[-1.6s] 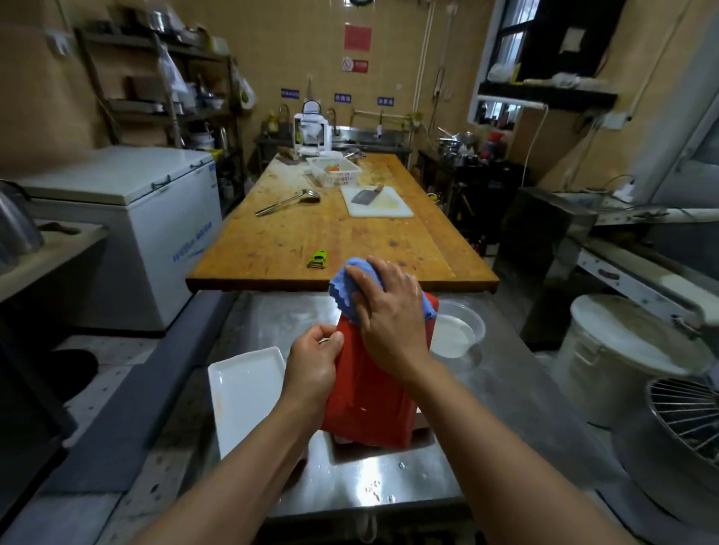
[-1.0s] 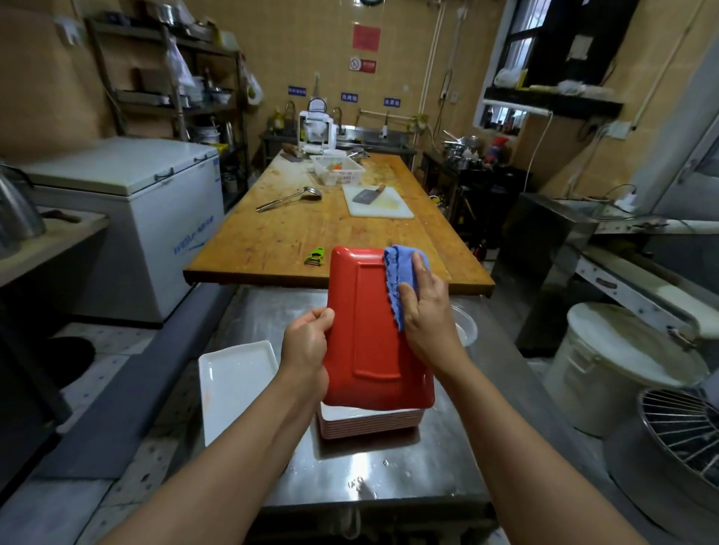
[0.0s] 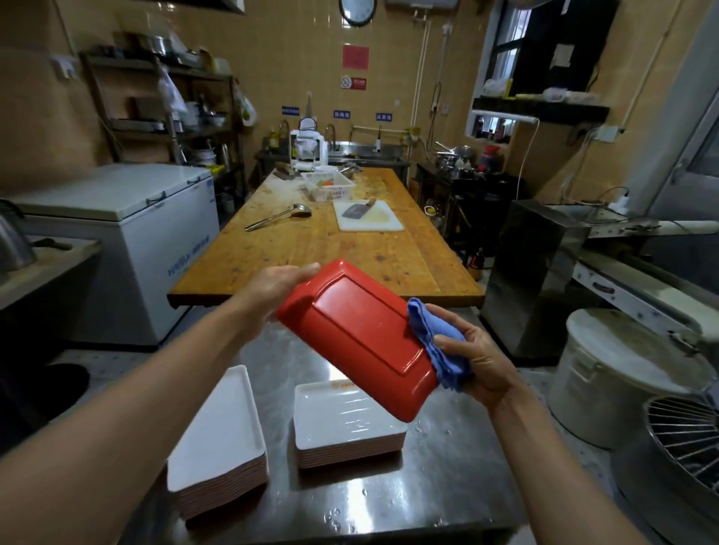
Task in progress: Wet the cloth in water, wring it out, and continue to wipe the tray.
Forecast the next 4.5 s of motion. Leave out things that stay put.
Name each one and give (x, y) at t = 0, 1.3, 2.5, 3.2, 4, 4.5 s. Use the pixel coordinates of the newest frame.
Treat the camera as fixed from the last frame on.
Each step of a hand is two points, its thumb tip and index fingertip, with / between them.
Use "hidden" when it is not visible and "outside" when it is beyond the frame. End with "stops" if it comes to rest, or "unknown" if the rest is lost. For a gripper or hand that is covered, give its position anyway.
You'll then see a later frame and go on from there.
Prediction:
blue cloth: (438, 343) (321, 324) (312, 386) (350, 400) (368, 399) (359, 387)
red and white rectangular tray: (359, 336) (336, 336) (210, 412) (217, 421) stops
left hand: (322, 263)/(321, 279) (288, 309)/(298, 309) (206, 459)/(214, 447) (232, 506)/(221, 465) (294, 429)/(291, 416) (293, 426)/(294, 407)
right hand: (432, 345)/(415, 310) (318, 350)/(316, 305) (322, 370)/(311, 360) (361, 389)/(349, 377) (371, 395)/(372, 395) (367, 403)/(364, 386)

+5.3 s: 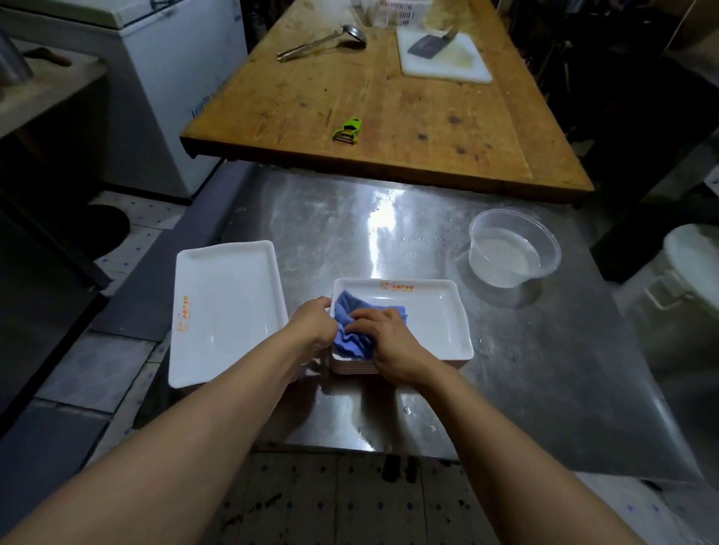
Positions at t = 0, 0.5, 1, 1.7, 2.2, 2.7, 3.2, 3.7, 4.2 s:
blue cloth: (353, 323) (393, 344) (411, 297) (455, 348) (489, 356) (527, 315) (476, 164) (549, 149) (550, 208)
red and white rectangular tray: (402, 320) (402, 320) (402, 320) (402, 320) (395, 318) (431, 296) (419, 308) (421, 258) (428, 180)
left hand: (337, 327)/(333, 300) (342, 331)/(332, 305) (333, 335)/(330, 301) (343, 343)/(341, 300) (370, 373)/(385, 374) (420, 288)/(410, 286) (397, 246)/(412, 263) (342, 224)/(370, 235) (352, 165)/(369, 164)
right hand: (367, 341)/(345, 323) (403, 371)/(387, 351) (409, 322)/(410, 286) (474, 351)/(458, 338) (526, 375)/(499, 357) (556, 331)/(540, 301) (508, 162)/(471, 141) (572, 134)/(559, 151) (514, 212)/(560, 206)

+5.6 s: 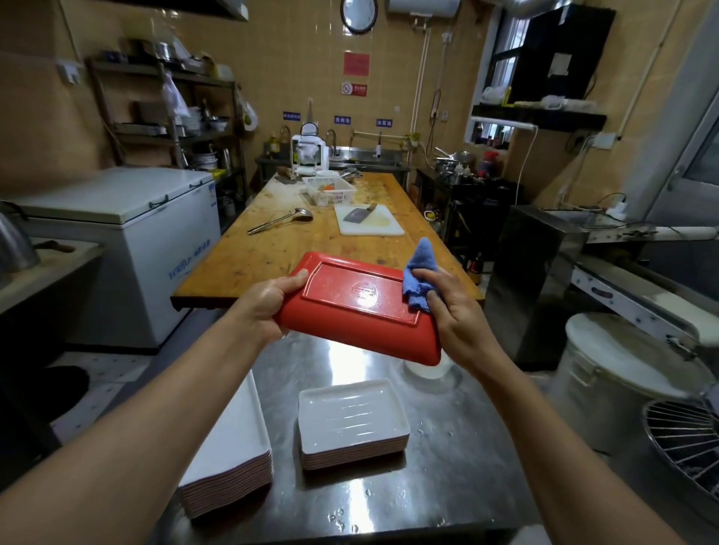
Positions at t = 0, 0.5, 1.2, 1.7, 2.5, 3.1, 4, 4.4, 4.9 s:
blue cloth: (419, 276) (351, 300) (364, 303) (322, 373) (327, 392) (360, 398) (375, 391) (326, 391) (312, 425)
red and white rectangular tray: (359, 306) (367, 299) (305, 322) (221, 333) (217, 427) (217, 412) stops
left hand: (312, 275)/(315, 281) (316, 277)/(323, 281) (256, 299)/(263, 295) (174, 324)/(179, 312) (214, 486)/(230, 459) (243, 456)/(232, 458) (298, 439)/(298, 414) (302, 443)/(306, 419) (305, 438)/(313, 422)
right hand: (425, 288)/(409, 270) (351, 338)/(339, 304) (361, 318)/(364, 287) (334, 364)/(318, 354) (335, 383)/(323, 370) (369, 388)/(358, 379) (381, 401)/(376, 387) (331, 407)/(324, 392) (324, 438)/(313, 438)

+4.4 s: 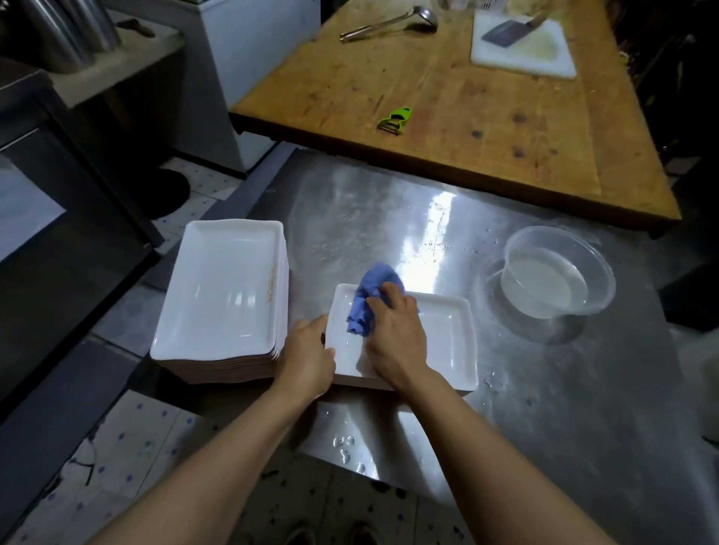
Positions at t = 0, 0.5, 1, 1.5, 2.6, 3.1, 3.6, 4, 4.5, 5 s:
blue cloth: (372, 294) (340, 333) (401, 362) (413, 312) (523, 367) (533, 373) (585, 280) (458, 173) (498, 185) (507, 272)
red and white rectangular tray: (404, 336) (404, 336) (404, 336) (404, 336) (394, 332) (395, 331) (436, 302) (408, 329) (402, 296) (400, 200)
left hand: (323, 349)/(337, 319) (327, 345)/(343, 329) (328, 348)/(333, 323) (323, 350)/(335, 319) (424, 384)/(415, 366) (385, 392)/(398, 392) (437, 284)/(436, 296) (379, 241)/(394, 261) (330, 231)/(357, 252) (312, 140)/(314, 161)
right hand: (372, 318)/(370, 293) (349, 357)/(339, 346) (417, 380)/(397, 365) (410, 337)/(411, 308) (548, 385)/(527, 385) (560, 392)/(536, 381) (611, 319)/(588, 278) (449, 195)/(452, 180) (518, 186)/(515, 191) (469, 273)/(520, 275)

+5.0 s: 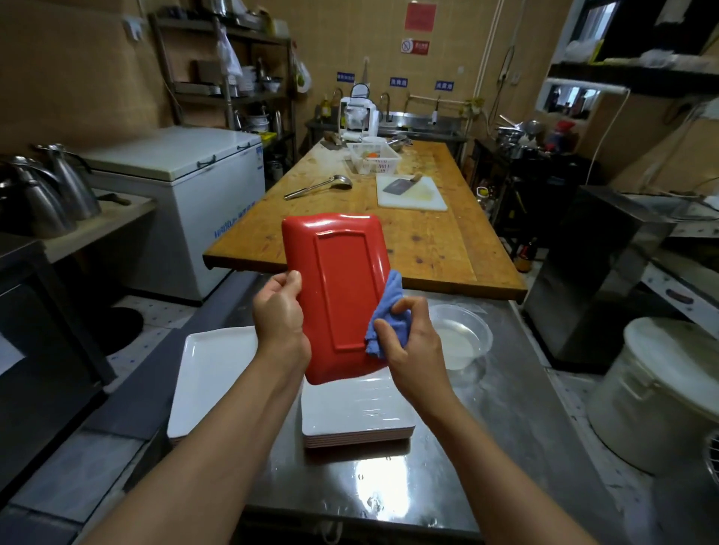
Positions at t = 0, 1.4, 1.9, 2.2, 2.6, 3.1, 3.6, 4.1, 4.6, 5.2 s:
blue cloth: (388, 315) (395, 269) (363, 316) (311, 307) (340, 286) (354, 322) (333, 323) (323, 348) (330, 364) (355, 373)
red and white rectangular tray: (340, 294) (339, 302) (360, 312) (351, 308) (307, 319) (275, 322) (205, 316) (219, 369) (223, 386) (218, 374)
left hand: (298, 272)/(302, 280) (290, 271)/(295, 285) (317, 286)/(326, 300) (300, 286)/(313, 299) (266, 297)/(272, 303) (214, 306)/(221, 313) (205, 324)/(188, 327) (210, 402)/(212, 411) (200, 463)/(206, 438) (259, 417)/(236, 401)
right hand: (374, 319)/(390, 314) (399, 285)/(389, 263) (364, 347)/(360, 313) (310, 331)/(309, 300) (338, 294)/(342, 270) (361, 318)/(355, 326) (336, 310)/(331, 316) (327, 334)/(320, 343) (334, 351)/(329, 359) (361, 362)/(351, 370)

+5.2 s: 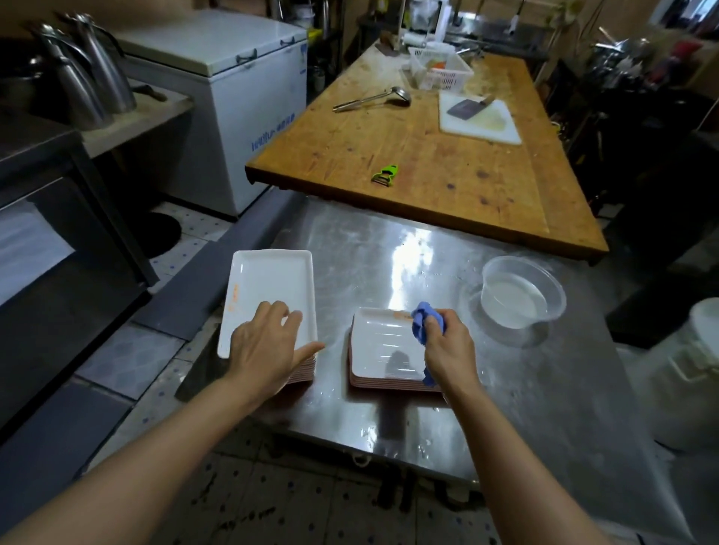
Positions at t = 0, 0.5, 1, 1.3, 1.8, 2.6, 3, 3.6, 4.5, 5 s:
blue cloth: (425, 324) (443, 341) (429, 324) (368, 324) (366, 347) (429, 363) (434, 325) (394, 366) (498, 353) (512, 358)
red and white rectangular tray: (399, 346) (399, 346) (399, 346) (399, 346) (399, 346) (399, 346) (399, 346) (399, 346) (408, 343) (412, 340)
left hand: (314, 353)/(289, 333) (364, 352)/(346, 328) (355, 357)/(353, 329) (359, 357)/(355, 323) (366, 364)/(369, 341) (355, 367)/(354, 334) (352, 367)/(363, 321) (351, 362)/(360, 323) (421, 380)/(415, 368) (400, 379)/(411, 376)
right hand: (434, 313)/(421, 320) (445, 357)/(447, 356) (444, 315)/(436, 320) (379, 320)/(370, 319) (378, 358)/(361, 342) (439, 372)/(431, 370) (442, 329)/(436, 321) (410, 369)/(392, 361) (511, 364)/(497, 365) (525, 371)/(511, 372)

